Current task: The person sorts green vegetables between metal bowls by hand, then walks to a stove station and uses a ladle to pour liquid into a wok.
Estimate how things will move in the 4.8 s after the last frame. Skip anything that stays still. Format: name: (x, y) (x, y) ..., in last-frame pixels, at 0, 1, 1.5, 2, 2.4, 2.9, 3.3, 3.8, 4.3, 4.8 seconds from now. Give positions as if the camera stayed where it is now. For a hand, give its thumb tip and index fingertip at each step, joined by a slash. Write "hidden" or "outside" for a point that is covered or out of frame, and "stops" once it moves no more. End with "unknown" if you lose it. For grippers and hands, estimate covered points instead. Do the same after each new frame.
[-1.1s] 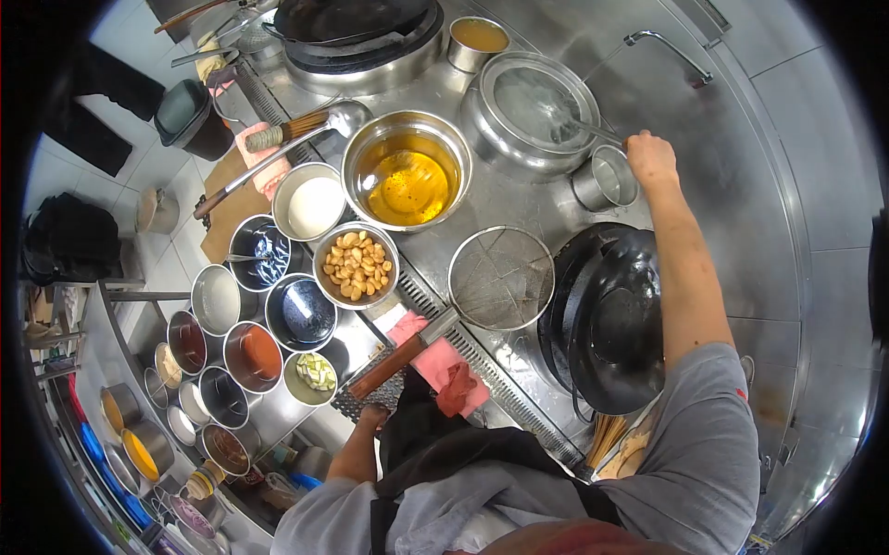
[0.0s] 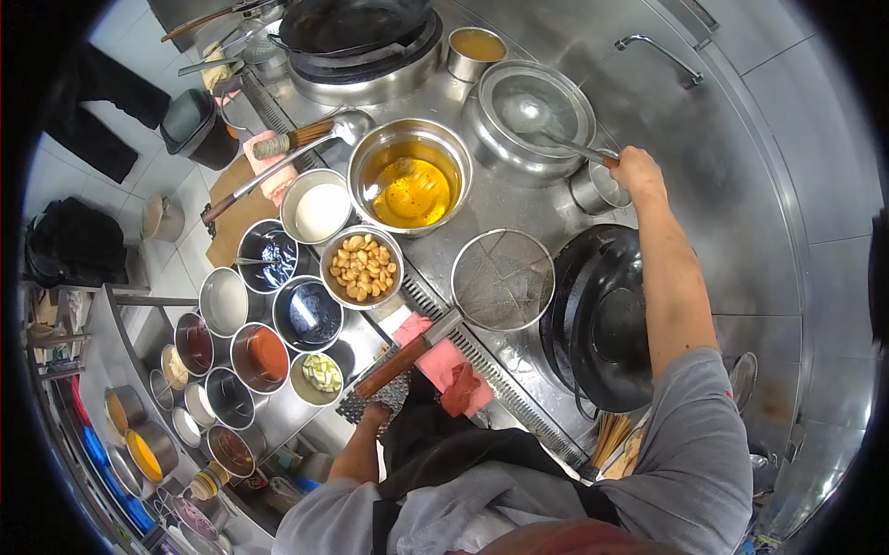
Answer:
long steel ladle with wooden handle: (567, 144) (570, 135) (571, 151) (575, 152) (586, 150) (596, 146) (612, 164) (641, 245) (732, 304) (759, 357)
left hand: (386, 413)/(387, 416) (386, 412)/(387, 413) (385, 413)/(385, 415) (387, 414)/(384, 413) (385, 412)/(383, 410) (385, 415)/(384, 413) (386, 411)/(384, 413) (382, 412)/(382, 412) (393, 434)/(388, 436) (398, 423)/(393, 420)
right hand: (611, 165)/(623, 166) (619, 169)/(628, 168) (622, 186)/(628, 177) (626, 186)/(633, 179) (637, 186)/(644, 179) (653, 188)/(661, 181) (681, 230)/(686, 215) (707, 306)/(713, 288) (744, 354)/(748, 347) (760, 415)/(763, 406)

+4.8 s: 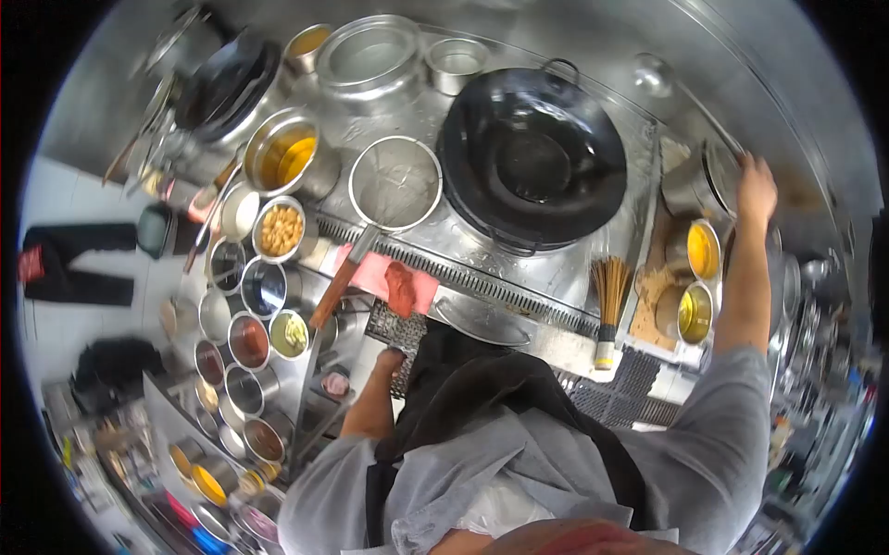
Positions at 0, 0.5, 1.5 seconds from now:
long steel ladle with wooden handle: (694, 104) (478, 26) outside
left hand: (402, 364)/(399, 363) (391, 362)/(393, 364) (383, 351)/(386, 355)
right hand: (748, 167)/(745, 156) (533, 95)/(531, 68) (487, 80)/(494, 49)

